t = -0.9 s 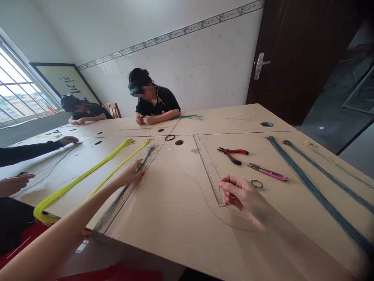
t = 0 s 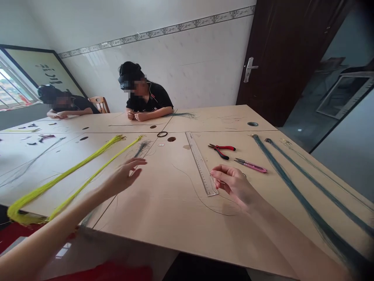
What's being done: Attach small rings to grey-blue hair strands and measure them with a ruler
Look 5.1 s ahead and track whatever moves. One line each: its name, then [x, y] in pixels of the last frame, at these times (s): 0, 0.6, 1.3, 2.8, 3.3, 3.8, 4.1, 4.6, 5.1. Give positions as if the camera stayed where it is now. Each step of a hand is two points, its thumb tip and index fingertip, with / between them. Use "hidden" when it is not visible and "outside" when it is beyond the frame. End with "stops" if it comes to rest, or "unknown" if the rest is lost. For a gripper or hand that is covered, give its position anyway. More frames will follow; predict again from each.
single grey-blue strand with small metal fitting: [202, 201] [208, 200] [206, 201] [209, 202] stops
left hand: [147, 168]/[148, 166] [208, 176]/[211, 184] [207, 175]/[207, 183] [209, 178]/[207, 187] [209, 181]/[205, 188] [208, 179]/[205, 186] stops
right hand: [210, 172]/[212, 176] [210, 172]/[212, 177] [209, 171]/[208, 171] [210, 179]/[210, 184] [214, 178]/[212, 184] [211, 180]/[209, 181] [211, 180]/[211, 183] [211, 179]/[210, 183] [214, 176]/[214, 180]

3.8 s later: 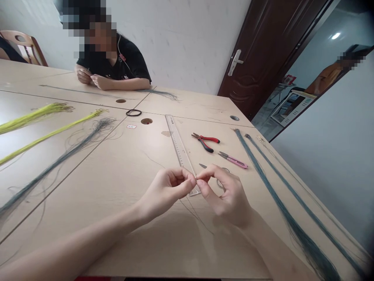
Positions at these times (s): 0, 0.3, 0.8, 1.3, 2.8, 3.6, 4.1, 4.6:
single grey-blue strand with small metal fitting: [196, 216] [197, 217] [197, 217] [196, 216] [190, 216] [194, 225] [194, 224] [193, 214]
red and black pliers: [205, 141] [205, 141] [205, 141] [205, 141] [213, 173] [212, 175] [211, 175] [202, 175]
left hand: [197, 181]/[192, 190] [196, 181]/[192, 190] [197, 181]/[193, 191] [196, 178]/[192, 189] [190, 169]/[186, 179] [193, 175]/[187, 185] [191, 172]/[185, 183] [185, 207]/[184, 220]
right hand: [202, 183]/[199, 186] [201, 183]/[200, 188] [201, 181]/[200, 188] [203, 176]/[203, 182] [213, 172]/[210, 168] [215, 172]/[210, 169] [212, 173]/[208, 173] [203, 184]/[203, 184]

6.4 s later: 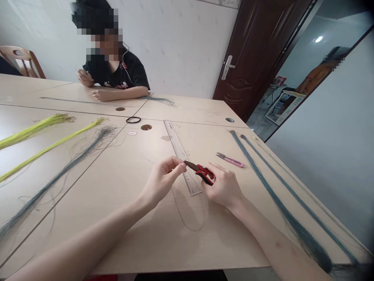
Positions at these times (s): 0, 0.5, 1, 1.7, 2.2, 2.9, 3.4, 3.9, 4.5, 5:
single grey-blue strand with small metal fitting: [188, 226] [187, 226] [185, 227] [190, 227] [191, 229] [192, 235] [194, 236] [186, 228] [166, 197] [160, 210]
red and black pliers: [201, 172] [208, 145] [196, 143] [202, 147] stops
clear plastic ruler: [179, 153] [179, 153] [179, 153] [179, 153] [179, 153] [179, 153] [179, 153] [179, 153] [186, 204] [221, 226]
left hand: [186, 163]/[186, 171] [188, 165]/[185, 172] [188, 164]/[186, 170] [190, 171]/[190, 176] [189, 173]/[188, 181] [192, 178]/[194, 186] [195, 177]/[195, 185] [183, 163]/[180, 170] [137, 133]/[141, 138] [157, 139]/[156, 148]
right hand: [203, 179]/[204, 178] [207, 147]/[211, 146] [196, 141]/[200, 140] [194, 170]/[191, 171] [193, 173]/[191, 175] [198, 176]/[197, 181] [198, 176]/[198, 183] [202, 173]/[198, 176] [201, 262]/[201, 275] unknown

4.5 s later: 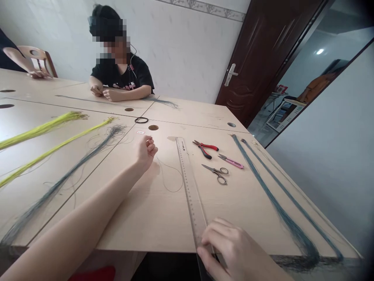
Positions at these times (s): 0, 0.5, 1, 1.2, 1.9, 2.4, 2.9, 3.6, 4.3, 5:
single grey-blue strand with small metal fitting: [171, 191] [167, 201] [190, 203] [189, 204] [169, 199] stops
clear plastic ruler: [192, 195] [222, 212] [272, 241] [271, 231] [212, 205] [211, 206] [213, 208] [216, 209] [218, 210] [220, 210]
left hand: [148, 131]/[151, 137] [167, 138]/[166, 145] [185, 199]/[185, 209] [186, 205]/[186, 215] [192, 210]/[191, 221] [193, 213]/[195, 221] [191, 215]/[191, 224] [190, 220]/[190, 227] [190, 219]/[188, 228] [192, 217]/[189, 228]

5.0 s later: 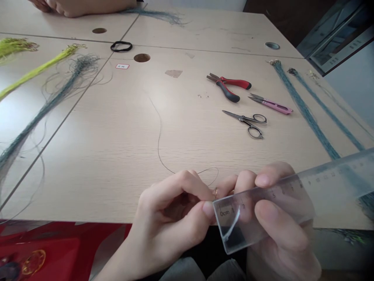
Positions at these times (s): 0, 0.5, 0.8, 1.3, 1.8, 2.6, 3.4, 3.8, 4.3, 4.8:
single grey-blue strand with small metal fitting: [171, 171] [172, 171] [172, 171] [172, 172] [161, 166] [171, 174] [171, 174] [165, 177] [157, 178] [200, 228]
clear plastic ruler: [298, 199] [298, 199] [299, 199] [298, 198] [303, 111] [213, 136] stops
left hand: [216, 201]/[209, 218] [218, 200]/[211, 220] [217, 203]/[211, 225] [217, 205]/[208, 227] [201, 185]/[199, 202] [214, 196]/[212, 211] [214, 188]/[214, 205] [218, 194]/[206, 213] [209, 193]/[205, 210] [200, 178]/[203, 184]
right hand: [261, 198]/[272, 189] [260, 199]/[272, 189] [259, 199]/[269, 186] [260, 201]/[268, 189] [237, 179]/[219, 183] [237, 191]/[233, 199] [225, 187]/[226, 200] [223, 195]/[223, 203] [220, 191]/[216, 200] [204, 180]/[203, 176]

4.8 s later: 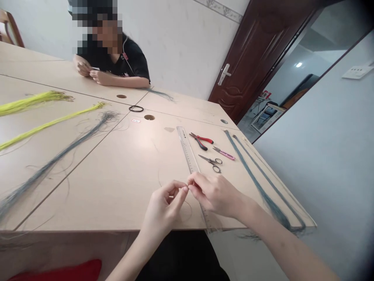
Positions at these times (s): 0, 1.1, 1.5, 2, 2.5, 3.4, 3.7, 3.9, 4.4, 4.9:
single grey-blue strand with small metal fitting: [188, 217] [188, 219] [191, 214] [196, 207] [194, 214] [194, 213] [194, 214] [194, 213] [191, 192] [191, 191]
red and black pliers: [200, 140] [209, 136] [221, 197] [207, 196] [207, 198] [208, 197] [208, 197] [208, 197] [209, 195] [206, 196]
left hand: [189, 187]/[190, 194] [188, 187]/[187, 197] [188, 186]/[187, 196] [192, 185]/[191, 195] [191, 188]/[190, 197] [191, 188]/[189, 199] [191, 189]/[191, 198] [191, 189]/[190, 200] [185, 198]/[183, 217] [196, 199]/[192, 217]
right hand: [191, 188]/[190, 189] [206, 143]/[206, 142] [212, 197]/[212, 196] [206, 197]/[205, 193] [208, 195]/[206, 191] [207, 193]/[206, 189] [207, 193]/[206, 189] [207, 193]/[205, 190] [208, 195]/[205, 191] [210, 197]/[204, 192]

